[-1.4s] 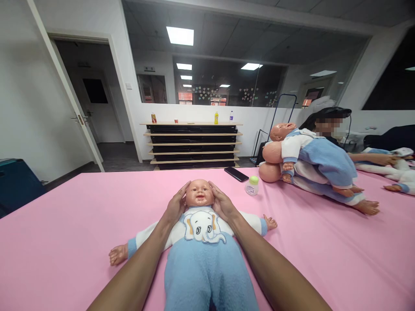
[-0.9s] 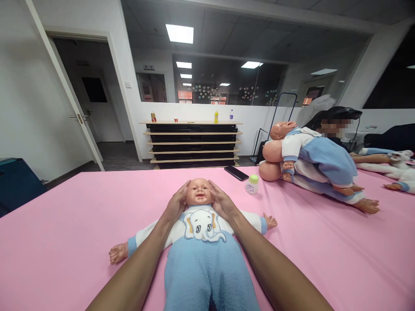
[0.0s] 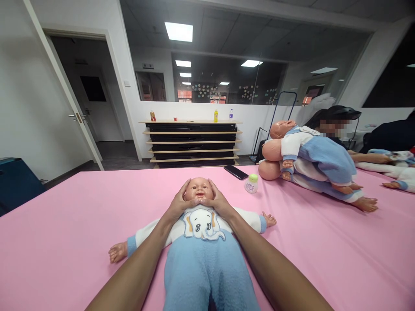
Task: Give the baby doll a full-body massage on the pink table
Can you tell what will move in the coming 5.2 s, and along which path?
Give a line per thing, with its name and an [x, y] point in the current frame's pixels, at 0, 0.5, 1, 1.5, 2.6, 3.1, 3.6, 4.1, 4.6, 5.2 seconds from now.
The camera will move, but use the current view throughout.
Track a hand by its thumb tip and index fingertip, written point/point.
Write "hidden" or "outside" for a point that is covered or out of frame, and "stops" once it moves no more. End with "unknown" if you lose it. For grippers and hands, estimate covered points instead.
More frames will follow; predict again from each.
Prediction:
left hand: [198, 200]/[191, 179] [200, 201]/[191, 179] [199, 202]/[191, 179] [192, 191]/[191, 180] [196, 196]/[191, 180] [197, 196]/[191, 179] [200, 200]/[192, 179] [197, 197]/[191, 179] stops
right hand: [203, 201]/[210, 180] [204, 200]/[210, 180] [204, 199]/[209, 179] [210, 188]/[208, 179] [207, 195]/[208, 179] [205, 198]/[209, 180] [204, 199]/[210, 180] [205, 196]/[210, 179] unknown

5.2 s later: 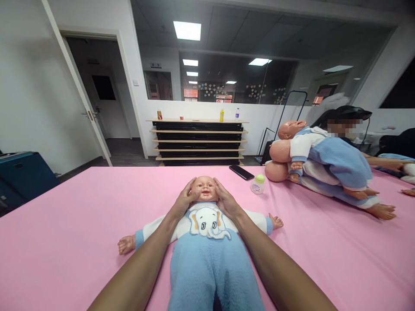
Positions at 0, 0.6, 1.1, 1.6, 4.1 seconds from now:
baby doll in blue and white elephant outfit: [207, 244] [207, 244] [207, 244] [207, 244] [209, 256]
left hand: [202, 194]/[197, 178] [200, 192]/[197, 178] [202, 194]/[196, 178] [193, 184]/[197, 178] [140, 236]/[144, 224]

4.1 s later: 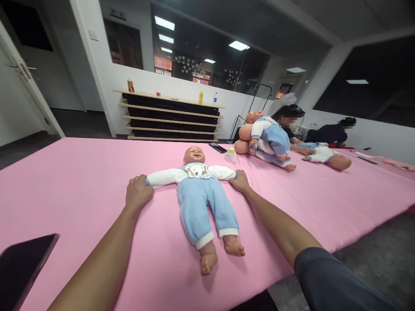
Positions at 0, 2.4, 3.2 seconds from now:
left hand: [148, 186]/[149, 179] [194, 163]/[195, 157] [163, 167]/[150, 163]
right hand: [232, 179]/[235, 175] [207, 174]/[203, 164] [238, 167]/[236, 165]

